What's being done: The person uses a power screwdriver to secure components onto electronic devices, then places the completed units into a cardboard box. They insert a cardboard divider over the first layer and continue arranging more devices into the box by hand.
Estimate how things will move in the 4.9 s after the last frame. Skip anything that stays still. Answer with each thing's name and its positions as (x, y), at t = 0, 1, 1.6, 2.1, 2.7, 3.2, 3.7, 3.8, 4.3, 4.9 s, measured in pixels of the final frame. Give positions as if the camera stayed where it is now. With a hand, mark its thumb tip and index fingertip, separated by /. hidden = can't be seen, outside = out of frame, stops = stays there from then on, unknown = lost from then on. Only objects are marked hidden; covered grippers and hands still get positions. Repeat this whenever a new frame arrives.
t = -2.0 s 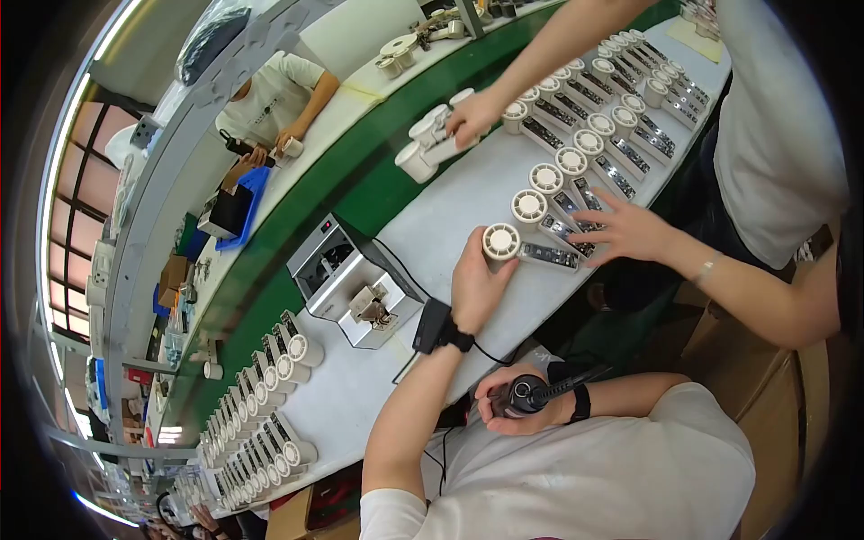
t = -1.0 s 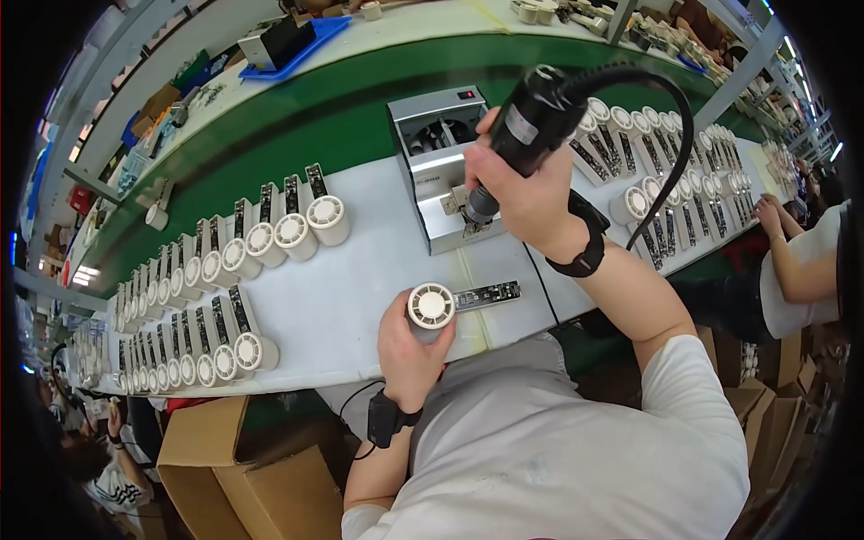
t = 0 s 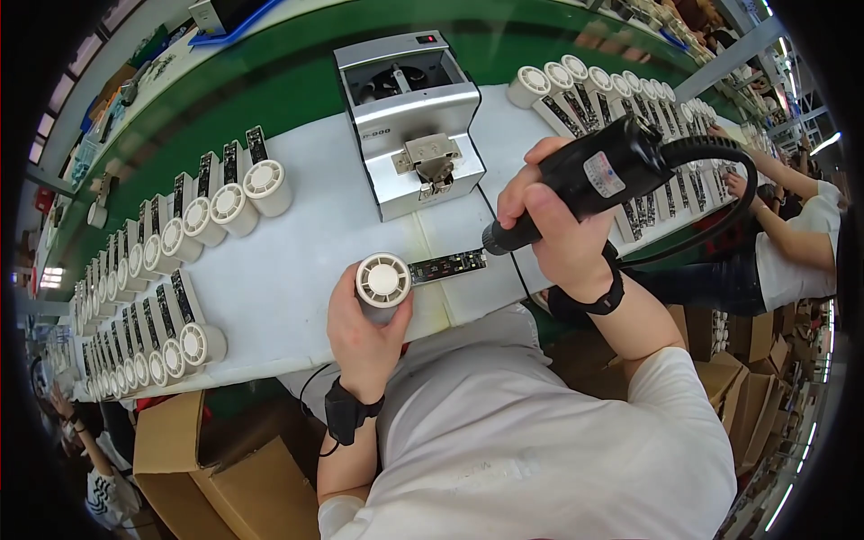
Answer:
black power screwdriver: (578, 182) (577, 183) (561, 183) (576, 116) (508, 129) (482, 165) (506, 164) (518, 154) (501, 162) (600, 177)
white handheld fan with exposed circuit board: (397, 278) (397, 278) (399, 275) (399, 277) (397, 273) (396, 274) (395, 274) (396, 274) (406, 285) (444, 276)
left hand: (405, 293)/(362, 266) (404, 295)/(362, 265) (404, 295)/(364, 265) (403, 296)/(361, 264) (399, 291)/(358, 255) (399, 293)/(358, 255) (400, 293)/(358, 256) (401, 296)/(358, 258) (415, 295)/(399, 259) (439, 287)/(434, 267)
right hand: (527, 189)/(530, 153) (525, 189)/(529, 154) (507, 192)/(516, 166) (510, 107)/(504, 75) (431, 137)/(434, 111) (404, 200)/(408, 154) (426, 193)/(426, 146) (439, 180)/(438, 134) (452, 174)/(454, 144) (571, 170)/(547, 128)

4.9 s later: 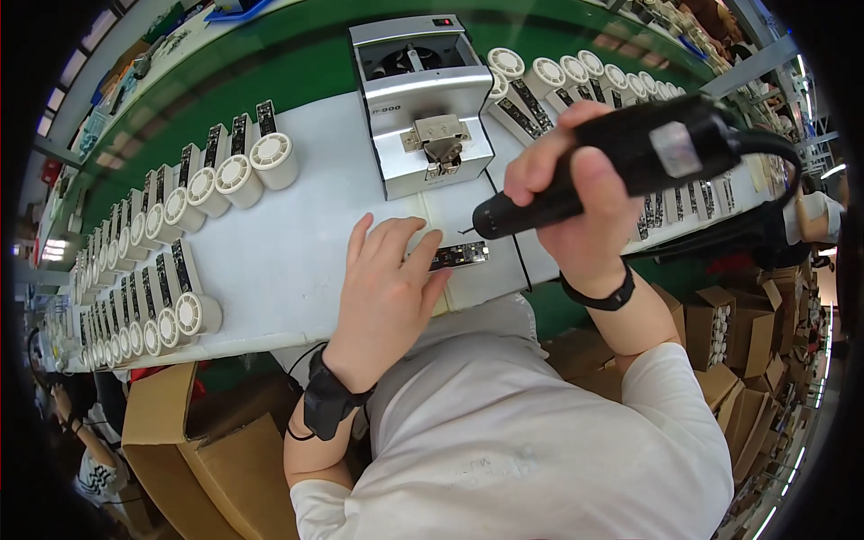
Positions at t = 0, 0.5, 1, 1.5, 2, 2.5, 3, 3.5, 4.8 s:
black power screwdriver: (610, 162) (675, 254) (645, 311) (537, 163) (502, 146) (508, 159) (479, 156) (476, 151) (592, 192)
white handheld fan with exposed circuit board: (445, 256) (376, 260) (376, 260) (397, 267) stops
left hand: (440, 268)/(436, 247) (462, 282)/(467, 270) (447, 303)/(453, 291) (407, 292)/(357, 245) (406, 290)/(363, 246) unknown
right hand: (581, 151)/(559, 110) (688, 287)/(618, 169) (585, 407)/(569, 246) (435, 197)/(442, 139) (408, 189)/(413, 138) (404, 208)/(408, 156) (377, 220)/(392, 181) (391, 200)/(401, 157) (546, 193)/(546, 152)

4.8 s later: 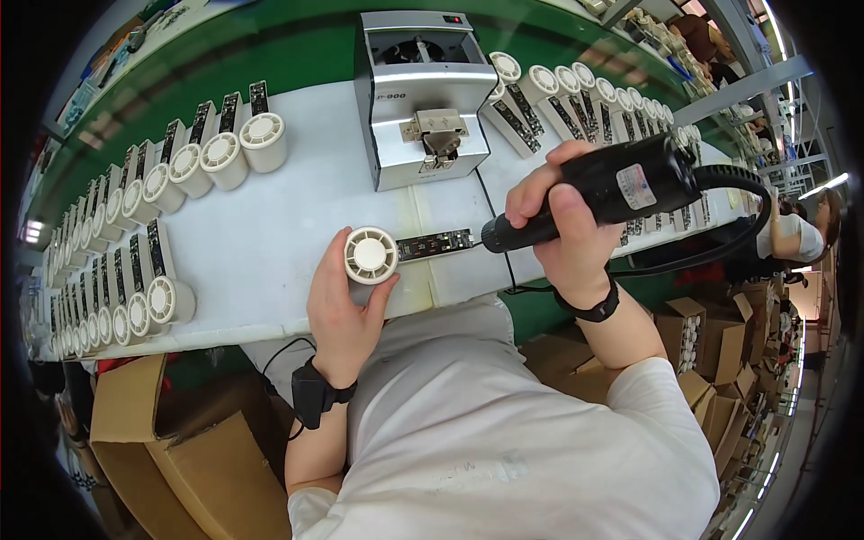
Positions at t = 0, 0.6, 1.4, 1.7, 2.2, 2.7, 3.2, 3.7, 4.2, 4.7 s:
black power screwdriver: (594, 192) (576, 198) (514, 52) (546, 178) (512, 191) (496, 221) (608, 222) (616, 241) (698, 257) (709, 257)
white handheld fan with exposed circuit board: (383, 254) (384, 254) (388, 255) (387, 255) (385, 256) (383, 251) (391, 268) (294, 107) (309, 118) (309, 118)
white handheld fan with exposed circuit board: (570, 195) (570, 195) (570, 195) (570, 195) (570, 195) (570, 195) (570, 195) (570, 195) (570, 195) (554, 220)
right hand: (552, 189)/(551, 152) (521, 211)/(529, 178) (463, 49)/(464, 35) (485, 202)/(474, 135) (430, 230)/(436, 163) (397, 278)/(416, 213) (637, 227)/(583, 168) (621, 237)/(593, 203) (716, 251)/(697, 223) (739, 246)/(715, 212)

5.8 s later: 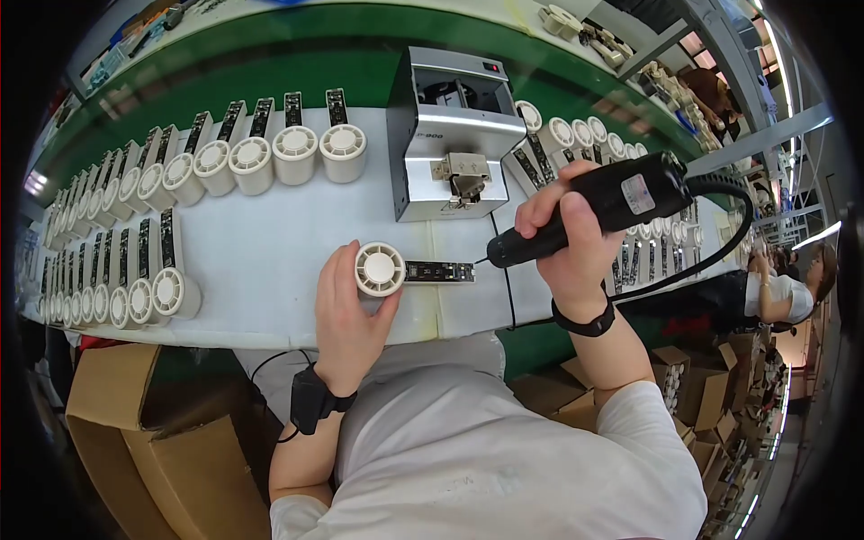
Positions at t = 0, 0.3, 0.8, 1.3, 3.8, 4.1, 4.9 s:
black power screwdriver: (594, 207) (584, 212) (586, 208) (575, 211) (588, 248) (586, 245) (568, 143)
right hand: (566, 193)/(563, 168) (557, 202)/(555, 177) (563, 202)/(557, 177) (533, 216)/(537, 193) (563, 253)/(556, 217) (544, 248)/(553, 221) (514, 142)/(515, 118)

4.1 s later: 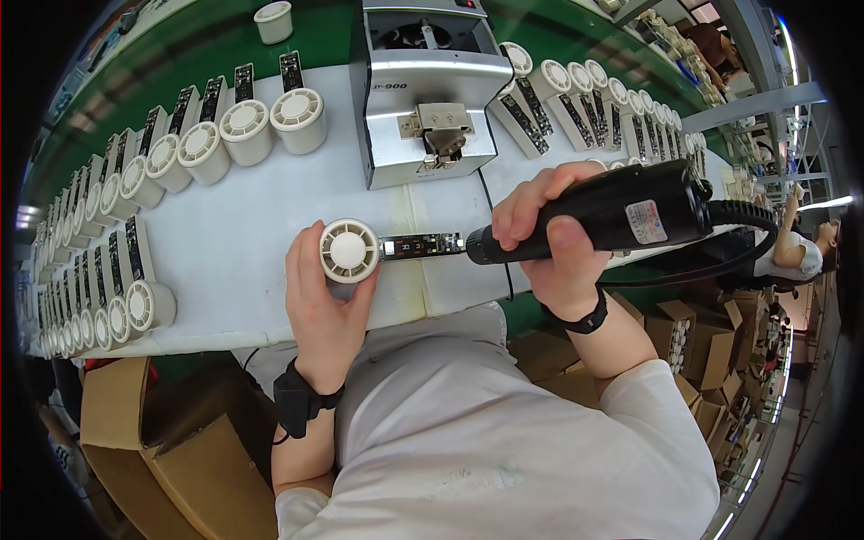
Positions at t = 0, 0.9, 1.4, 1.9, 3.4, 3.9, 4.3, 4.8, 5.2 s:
black power screwdriver: (594, 213) (567, 81) (532, 144) (510, 147) (600, 103) (528, 214) (522, 209) (493, 263) (616, 252)
white handheld fan with exposed circuit board: (362, 250) (371, 252) (372, 253) (372, 250) (374, 252) (369, 249) (370, 251) (367, 249) (364, 308)
left hand: (364, 268)/(319, 222) (374, 268)/(333, 220) (375, 270)/(334, 220) (373, 274)/(334, 223) (376, 268)/(334, 219) (377, 269)/(334, 218) (379, 271)/(335, 220) (373, 270)/(340, 214) (354, 328)/(341, 282)
right hand: (541, 218)/(551, 183) (490, 82)/(490, 52) (431, 174)/(435, 115) (386, 203)/(400, 152) (603, 73)/(561, 30) (449, 250)/(442, 152) (436, 249)/(440, 158) (394, 327)/(409, 234) (674, 251)/(617, 157)

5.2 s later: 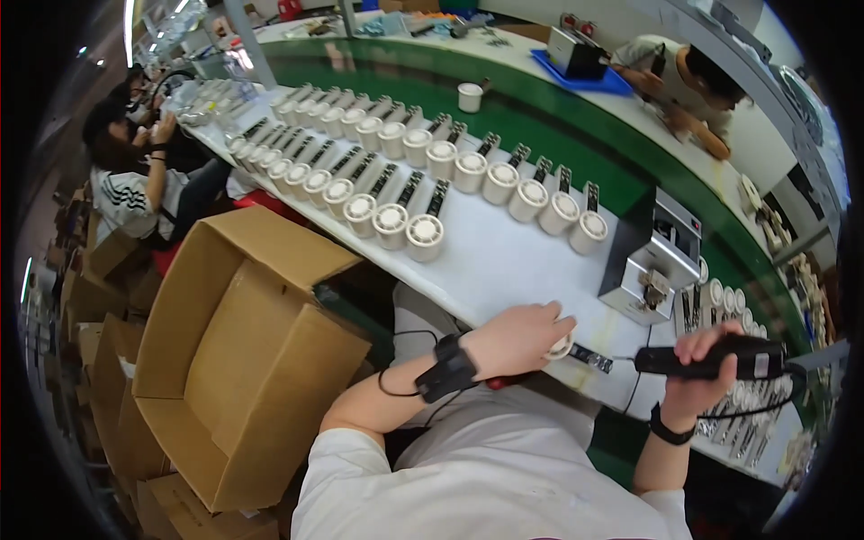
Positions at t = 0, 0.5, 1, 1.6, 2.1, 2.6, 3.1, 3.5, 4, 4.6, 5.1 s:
black power screwdriver: (709, 360) (688, 364) (685, 400) (726, 435) (729, 283) (721, 318) (707, 338) (702, 333) (722, 278) (710, 355) (702, 356)
white handheld fan with exposed circuit board: (566, 348) (466, 246) stops
white handheld fan with exposed circuit board: hidden hidden (732, 372) (699, 387) (608, 321) (607, 312) (610, 314) (611, 312) (607, 312) (608, 313) hidden
left hand: (542, 359)/(560, 328) (474, 262)/(453, 231) (568, 306)/(581, 267) (663, 384)/(689, 360) (565, 337)/(570, 294) stops
right hand: (731, 362)/(723, 321) (707, 350)/(695, 333) (675, 398)/(674, 379) (715, 447)/(708, 415) (714, 265)/(719, 256) (706, 300)/(708, 290) (692, 327)/(697, 314) (674, 325)/(683, 314) (716, 259)/(720, 246) (699, 344)/(705, 325) (686, 349)/(691, 331)

